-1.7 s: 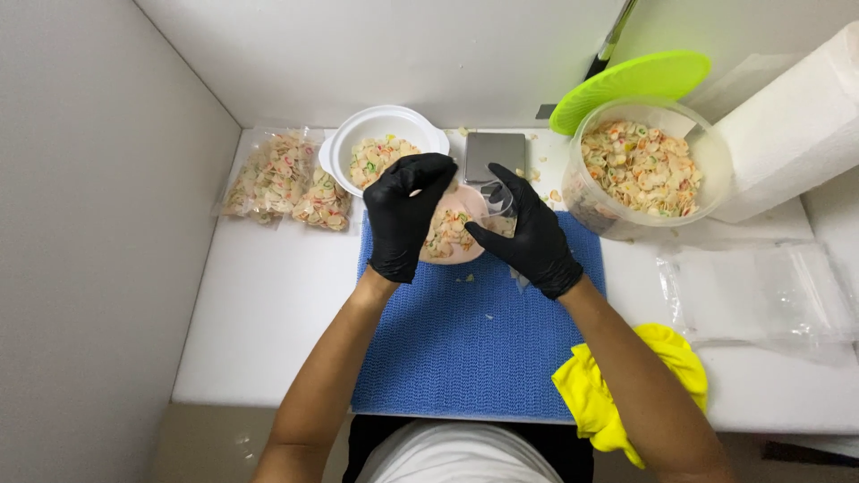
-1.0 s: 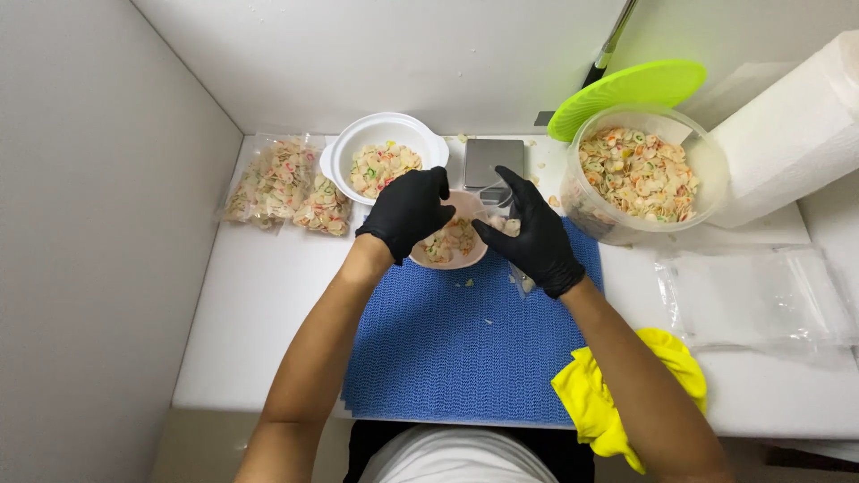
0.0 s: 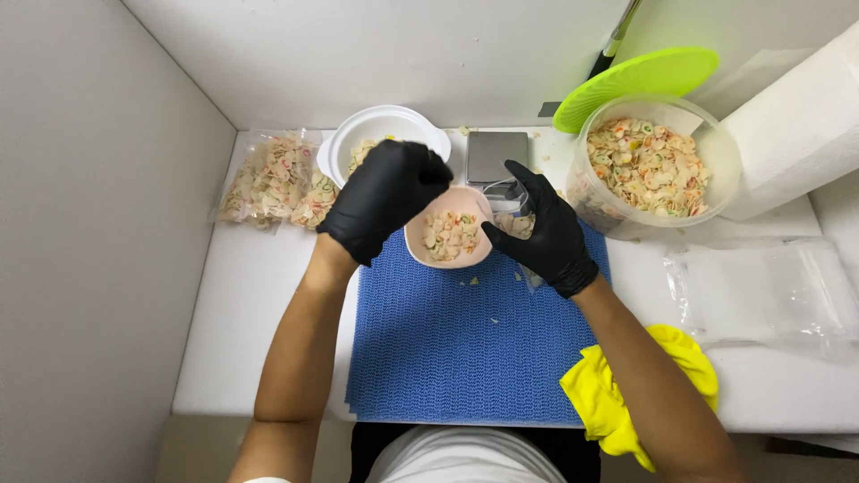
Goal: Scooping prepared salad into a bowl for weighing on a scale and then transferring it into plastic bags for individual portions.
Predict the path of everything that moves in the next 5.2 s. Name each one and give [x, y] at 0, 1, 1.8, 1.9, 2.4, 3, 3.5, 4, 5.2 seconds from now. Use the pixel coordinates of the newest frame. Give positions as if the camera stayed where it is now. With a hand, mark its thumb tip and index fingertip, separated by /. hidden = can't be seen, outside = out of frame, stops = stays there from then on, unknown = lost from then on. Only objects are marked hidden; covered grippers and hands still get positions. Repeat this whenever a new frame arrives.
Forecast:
left hand: [450, 188]/[448, 177] [449, 223]/[453, 212] [459, 239]/[459, 220] [457, 249]/[462, 220] [443, 199]/[445, 187] [461, 234]/[457, 222] [446, 218]/[448, 213] [470, 181]/[478, 168] [461, 167]/[467, 158]

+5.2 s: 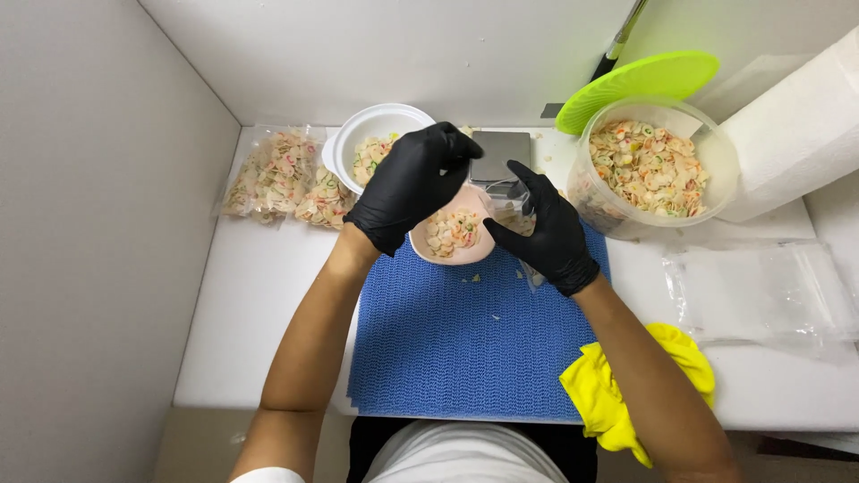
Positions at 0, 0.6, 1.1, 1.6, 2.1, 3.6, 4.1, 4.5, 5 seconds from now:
left hand: [470, 163]/[476, 154] [467, 229]/[466, 216] [456, 213]/[443, 207] [454, 186]/[457, 172] [462, 207]/[462, 202] [458, 214]/[464, 207] [482, 171]/[486, 157] [460, 219]/[464, 204] [461, 220]/[468, 218]

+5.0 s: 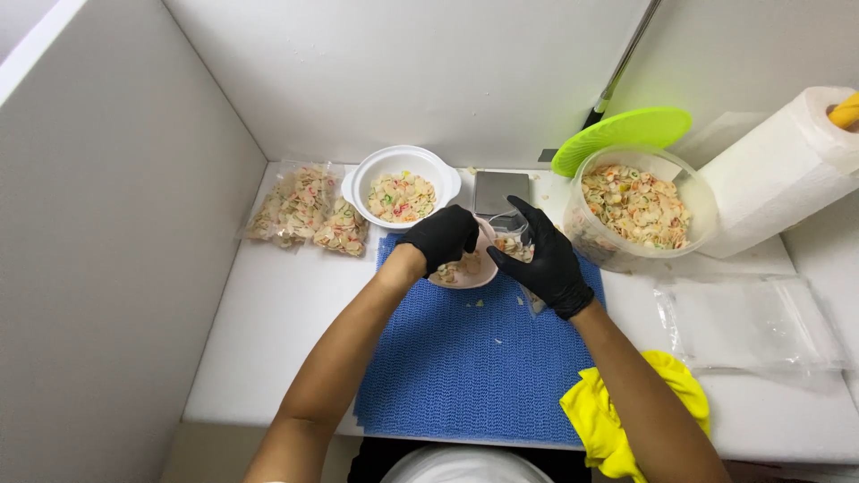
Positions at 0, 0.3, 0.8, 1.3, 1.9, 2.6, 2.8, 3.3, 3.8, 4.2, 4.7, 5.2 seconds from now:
left hand: [464, 251]/[470, 249] [457, 212]/[463, 199] [460, 217]/[459, 213] [470, 251]/[471, 246] [471, 198]/[470, 187] [450, 235]/[456, 234] [466, 212]/[463, 201] [459, 277]/[470, 249] [454, 228]/[459, 220] [479, 204]/[480, 191] [463, 267]/[462, 254] [453, 213]/[457, 207]

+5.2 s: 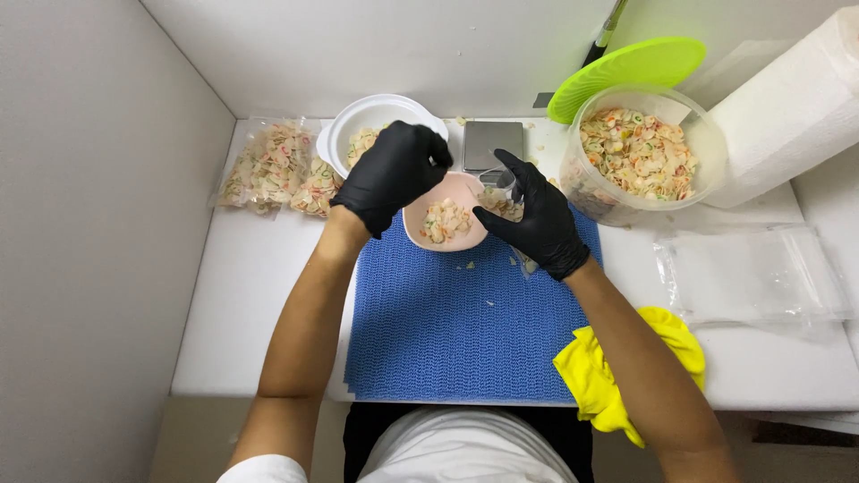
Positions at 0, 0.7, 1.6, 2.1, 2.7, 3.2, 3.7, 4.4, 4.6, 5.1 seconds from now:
left hand: [441, 169]/[445, 162] [465, 233]/[462, 207] [460, 157]/[465, 152] [480, 217]/[469, 200] [483, 167]/[486, 156] [467, 236]/[464, 209] [441, 171]/[439, 167] [457, 227]/[460, 210] [459, 223]/[465, 204] [479, 157]/[482, 146]

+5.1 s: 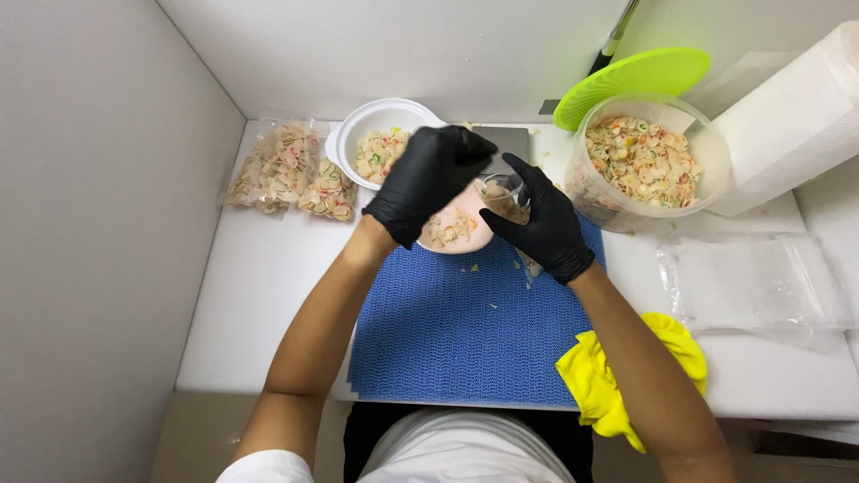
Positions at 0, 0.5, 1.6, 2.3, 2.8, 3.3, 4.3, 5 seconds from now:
left hand: [488, 161]/[491, 150] [464, 236]/[477, 212] [458, 164]/[455, 160] [454, 203]/[455, 192] [472, 161]/[476, 153] [474, 232]/[470, 215] [460, 173]/[450, 168] [452, 212]/[461, 210]

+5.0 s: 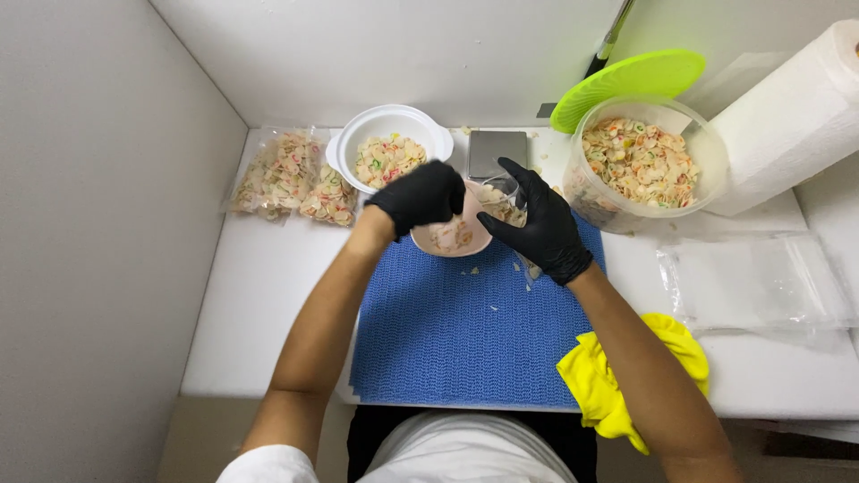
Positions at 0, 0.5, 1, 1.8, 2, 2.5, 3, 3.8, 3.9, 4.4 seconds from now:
small pink bowl: [452, 224] [452, 224] [452, 224] [454, 229] [472, 227] [429, 141] [497, 109] [517, 119] [520, 120] [521, 131]
open clear plastic portion bag: [502, 207] [507, 206] [545, 195] [516, 199] [517, 196] [507, 206] [509, 205] stops
left hand: [450, 214]/[460, 212] [490, 172]/[493, 164] [446, 155]/[443, 128] [427, 210]/[415, 226] [441, 207]/[432, 206] [376, 108]/[382, 97] [452, 89]/[460, 44] [479, 130]/[499, 87] [482, 139]/[503, 97] [482, 164]/[500, 142]
right hand: [476, 216]/[498, 156] [474, 216]/[504, 154] [520, 204]/[567, 150] [486, 203]/[527, 154] [487, 198]/[529, 152] [477, 209]/[512, 166] [480, 211]/[521, 154] [482, 209]/[527, 157] [482, 209]/[528, 159] [487, 205]/[527, 160]

